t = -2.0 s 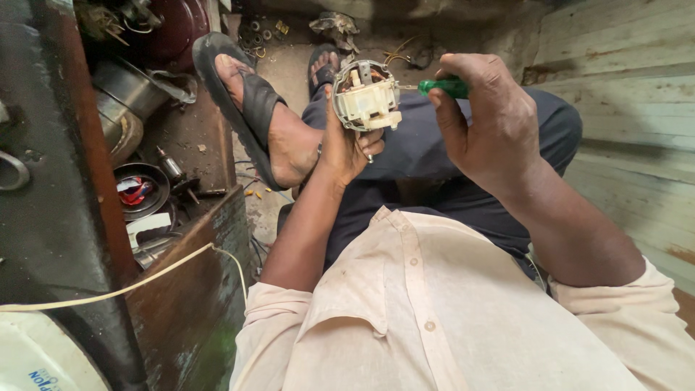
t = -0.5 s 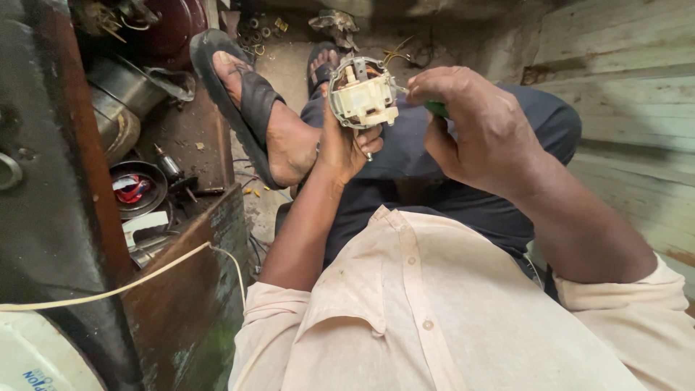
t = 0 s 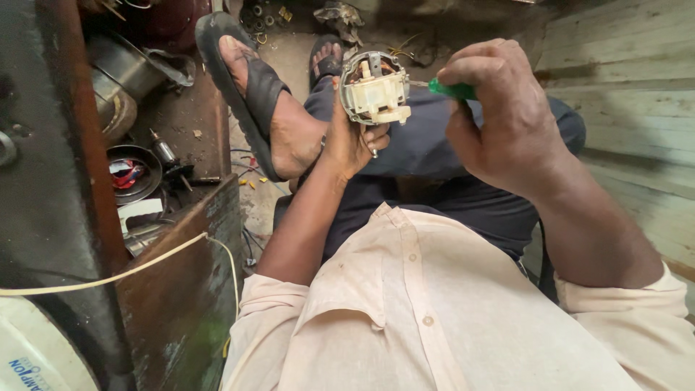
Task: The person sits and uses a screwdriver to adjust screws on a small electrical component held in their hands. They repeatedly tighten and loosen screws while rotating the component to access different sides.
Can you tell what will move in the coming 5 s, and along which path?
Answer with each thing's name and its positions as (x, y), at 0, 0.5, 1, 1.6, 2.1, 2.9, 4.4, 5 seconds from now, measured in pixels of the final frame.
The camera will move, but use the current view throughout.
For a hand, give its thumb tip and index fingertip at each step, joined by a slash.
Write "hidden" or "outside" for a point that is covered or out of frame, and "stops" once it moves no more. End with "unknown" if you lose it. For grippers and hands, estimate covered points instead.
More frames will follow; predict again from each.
green-handled screwdriver: (442, 87) (437, 87) (439, 85) (460, 95) hidden hidden hidden hidden
right hand: (450, 96)/(448, 76) (452, 93)/(446, 69) (453, 92)/(454, 68) (440, 108)/(447, 64) (389, 119)/(385, 66) (390, 122)/(382, 66) (403, 101)/(412, 92) (381, 136)/(391, 61)

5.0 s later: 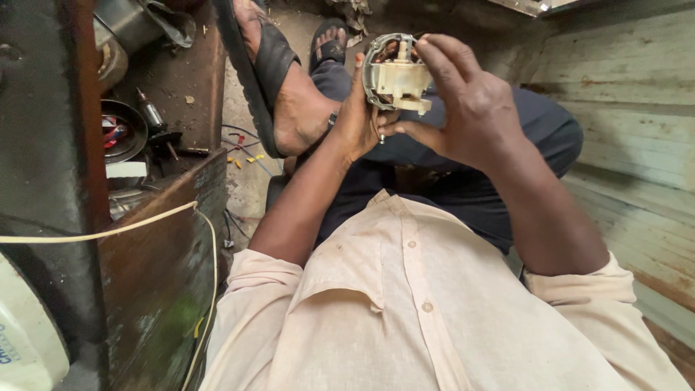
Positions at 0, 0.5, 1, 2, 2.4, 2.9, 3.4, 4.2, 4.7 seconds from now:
small metal fan motor: (390, 64) (391, 66) (387, 75) (380, 90) (384, 83) stops
white plastic gearbox: (401, 81) (424, 71) (242, 58) outside stops
green-handled screwdriver: hidden hidden hidden outside (512, 136) (471, 128) (459, 126) (457, 123) (453, 125)
left hand: (354, 58)/(407, 80) (360, 54)/(412, 81) (351, 55)/(386, 76) (339, 86)/(383, 95) (344, 73)/(391, 87) (346, 72)/(396, 91) (350, 73)/(396, 91) (348, 70)/(393, 86) (347, 71)/(391, 89)
right hand: (399, 125)/(425, 48) (410, 104)/(420, 46) (240, 116)/(174, 27) outside (554, 84)/(544, 70) (472, 135)/(499, 103) (457, 136)/(471, 106) stops

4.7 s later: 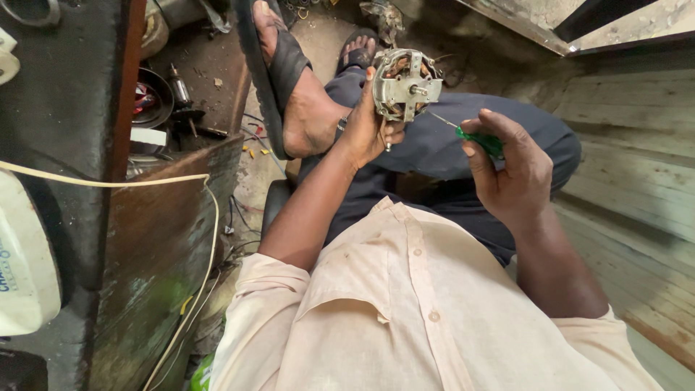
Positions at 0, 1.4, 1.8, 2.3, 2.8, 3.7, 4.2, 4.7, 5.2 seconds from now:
small metal fan motor: (404, 85) (419, 89) (410, 79) stops
green-handled screwdriver: (465, 133) (464, 131) (464, 114) (464, 102) (471, 90) (484, 90) (472, 95) (464, 100) (471, 100)
left hand: (366, 71)/(406, 94) (384, 71)/(414, 92) (374, 63)/(410, 93) stops
right hand: (466, 141)/(483, 113) (474, 144)/(472, 124) (474, 118)/(477, 97) (473, 97)/(480, 75) (480, 74)/(492, 59) (472, 95)/(490, 65) (481, 95)/(483, 66) (473, 88)/(482, 72) (474, 102)/(485, 69)

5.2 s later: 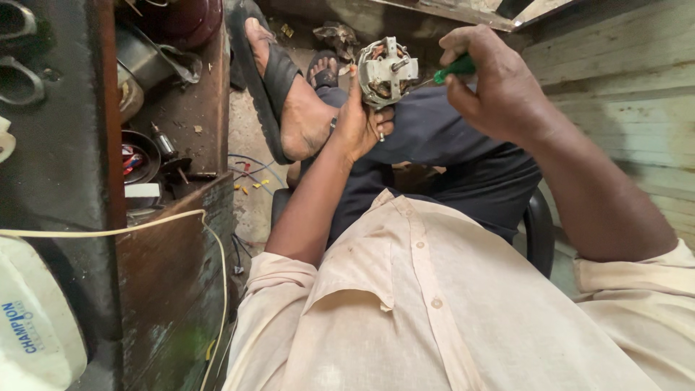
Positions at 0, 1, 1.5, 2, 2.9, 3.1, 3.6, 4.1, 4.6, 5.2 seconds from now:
small metal fan motor: (386, 72) (388, 65) (387, 71) (387, 67) (389, 65) (389, 67) (389, 67) (391, 66) (392, 66) (395, 54)
green-handled screwdriver: (443, 75) (471, 56) (452, 78) (447, 76) (454, 70) (454, 73) (456, 72) (475, 66) (496, 79) hidden
left hand: (350, 69)/(387, 82) (356, 54)/(397, 66) (355, 58)/(398, 69) (353, 63)/(392, 74) (356, 63)/(390, 75) (359, 64)/(392, 76) (357, 63)/(390, 80) (358, 62)/(392, 76) (356, 62)/(392, 77) (362, 53)/(391, 66)
right hand: (447, 76)/(448, 44) (463, 65)/(471, 27) (457, 64)/(469, 47) (448, 64)/(461, 53) (464, 71)/(463, 49) (459, 56)/(469, 48) (462, 60)/(476, 49) (461, 68)/(484, 33) (499, 42)/(500, 33) (411, 76)/(425, 81)

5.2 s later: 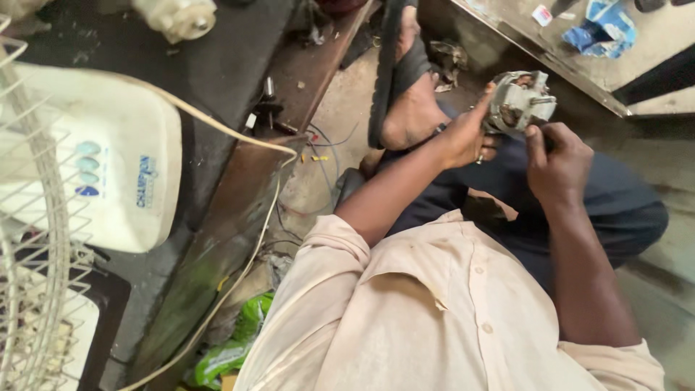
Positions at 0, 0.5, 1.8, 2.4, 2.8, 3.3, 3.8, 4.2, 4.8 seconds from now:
small metal fan motor: (519, 102) (523, 112) (526, 84) (506, 108) (510, 131) (517, 130) stops
green-handled screwdriver: hidden hidden hidden (630, 187) (586, 151) (574, 144) (579, 142) (574, 141) (570, 144)
long metal screw: hidden (538, 134) hidden outside stops
left hand: (490, 88)/(508, 110) (491, 95)/(514, 126) (477, 89)/(503, 113) (473, 94)/(501, 120) (484, 113)/(506, 132) (493, 112)/(510, 136) (497, 114)/(507, 134) (500, 111)/(515, 130) (503, 113)/(514, 132)
right hand: (529, 127)/(538, 137) (544, 140)/(552, 141) (265, 14)/outside (659, 195)/(685, 179) (585, 168)/(618, 156) (574, 158)/(599, 145) (573, 156)/(597, 139) (582, 144)/(592, 144) (572, 157)/(578, 148)

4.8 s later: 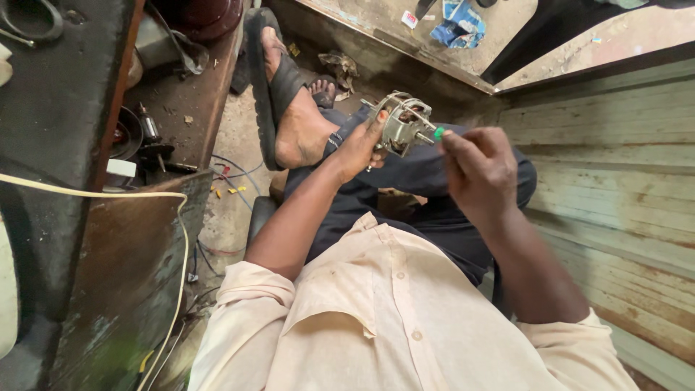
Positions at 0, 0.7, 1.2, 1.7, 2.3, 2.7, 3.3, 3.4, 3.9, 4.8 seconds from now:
green-handled screwdriver: (439, 134) (444, 129) (447, 123) (446, 118) (451, 116) (445, 116) (451, 122) (451, 120) (456, 122) (457, 123)
right hand: (444, 145)/(445, 137) (446, 140)/(451, 132) (449, 120)/(464, 124) (443, 138)/(460, 115) (462, 112)/(480, 96) (457, 127)/(468, 110) (463, 131)/(473, 121) (464, 130)/(478, 117) (470, 131)/(481, 122) (466, 122)/(478, 110)

